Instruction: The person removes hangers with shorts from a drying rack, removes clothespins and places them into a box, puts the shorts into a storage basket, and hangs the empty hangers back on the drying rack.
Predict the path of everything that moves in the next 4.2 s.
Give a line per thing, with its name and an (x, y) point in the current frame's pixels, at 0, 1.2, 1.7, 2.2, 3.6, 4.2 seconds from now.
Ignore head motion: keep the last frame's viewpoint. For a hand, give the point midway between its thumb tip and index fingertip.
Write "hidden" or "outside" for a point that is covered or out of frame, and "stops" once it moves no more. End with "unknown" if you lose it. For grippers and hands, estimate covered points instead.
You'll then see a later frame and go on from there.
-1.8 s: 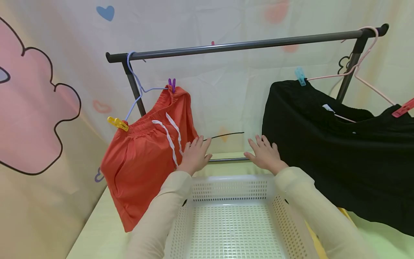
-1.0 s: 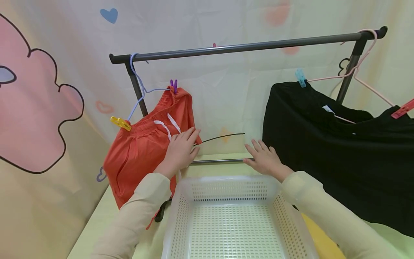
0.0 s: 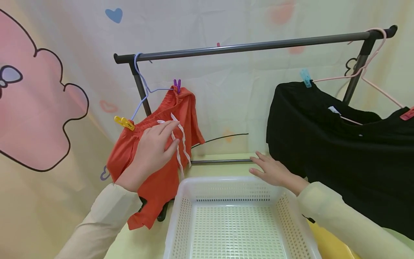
red shorts with white drawstring: (155, 171) (155, 171) (155, 171) (154, 155) (159, 159) (165, 159)
blue wire hanger: (148, 91) (148, 91) (148, 91) (148, 90) (155, 91) (168, 90)
purple clothespin: (178, 86) (178, 86) (178, 86) (178, 85) (183, 90) (198, 92)
yellow clothespin: (125, 123) (125, 123) (125, 123) (128, 124) (134, 121) (140, 118)
left hand: (183, 132) (136, 106) (134, 107) (141, 109) (155, 106) (163, 103)

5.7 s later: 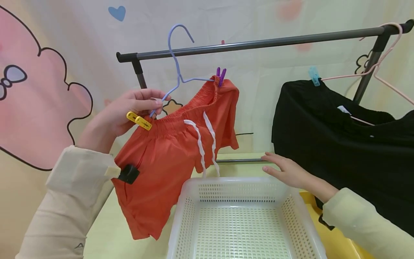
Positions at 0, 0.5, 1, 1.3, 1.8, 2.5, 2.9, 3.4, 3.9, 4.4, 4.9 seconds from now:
red shorts with white drawstring: (172, 153) (182, 154) (195, 162) (205, 172) (216, 187) (225, 197) (229, 205) (232, 212) (232, 221) (234, 226) (235, 229)
blue wire hanger: (180, 78) (189, 78) (205, 84) (215, 85) (218, 104) (213, 123) (215, 131) (218, 140) (222, 153) (225, 162) (226, 168)
purple clothespin: (221, 77) (241, 75) (267, 82) (286, 86) (293, 108) (280, 134) (279, 145) (279, 157) (280, 174) (282, 183) (283, 187)
yellow clothespin: (139, 121) (138, 128) (143, 140) (147, 145) (153, 153) (164, 155) (170, 160) (174, 165) (178, 174) (183, 180) (185, 185)
left hand: (172, 104) (177, 108) (185, 117) (192, 121) (196, 133) (196, 141) (199, 146) (201, 153) (205, 164) (207, 171) (208, 175)
right hand: (260, 161) (272, 140) (288, 123) (302, 113) (301, 125) (295, 148) (294, 157) (293, 170) (295, 189) (295, 198) (295, 200)

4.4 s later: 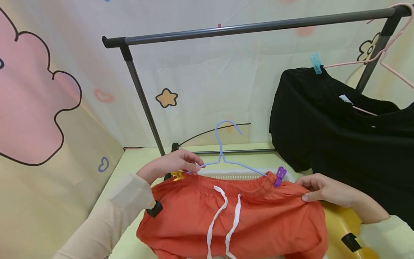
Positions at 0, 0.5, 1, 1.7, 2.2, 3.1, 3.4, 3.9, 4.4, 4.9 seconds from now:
blue wire hanger: (222, 156) (223, 162) (227, 164) stops
left hand: (204, 165) (205, 168) (186, 162) (192, 178) (189, 179) (185, 188) stops
right hand: (293, 191) (294, 193) (295, 193) (295, 194) (295, 194) (296, 194) (294, 183) (283, 171) (282, 173) (281, 174)

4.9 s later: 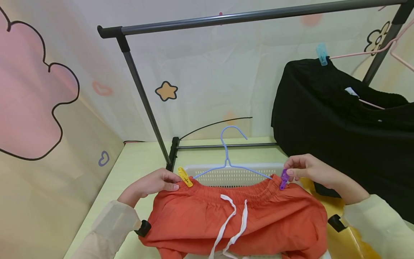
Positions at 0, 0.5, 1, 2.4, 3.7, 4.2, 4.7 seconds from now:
purple clothespin: (285, 179) (287, 179) (300, 174) (311, 185) hidden hidden hidden
right hand: (283, 169) (286, 167) (299, 164) (303, 172) (305, 194) unknown

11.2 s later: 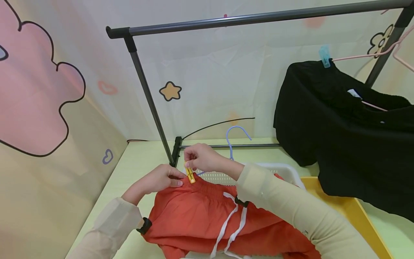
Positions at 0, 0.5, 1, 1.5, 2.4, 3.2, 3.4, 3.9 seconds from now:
yellow clothespin: (191, 174) (191, 172) (191, 168) (191, 165) (207, 149) (235, 151) (246, 151) (270, 151)
right hand: (191, 163) (192, 161) (193, 157) (194, 152) (208, 140) (233, 142) (242, 142) (264, 141)

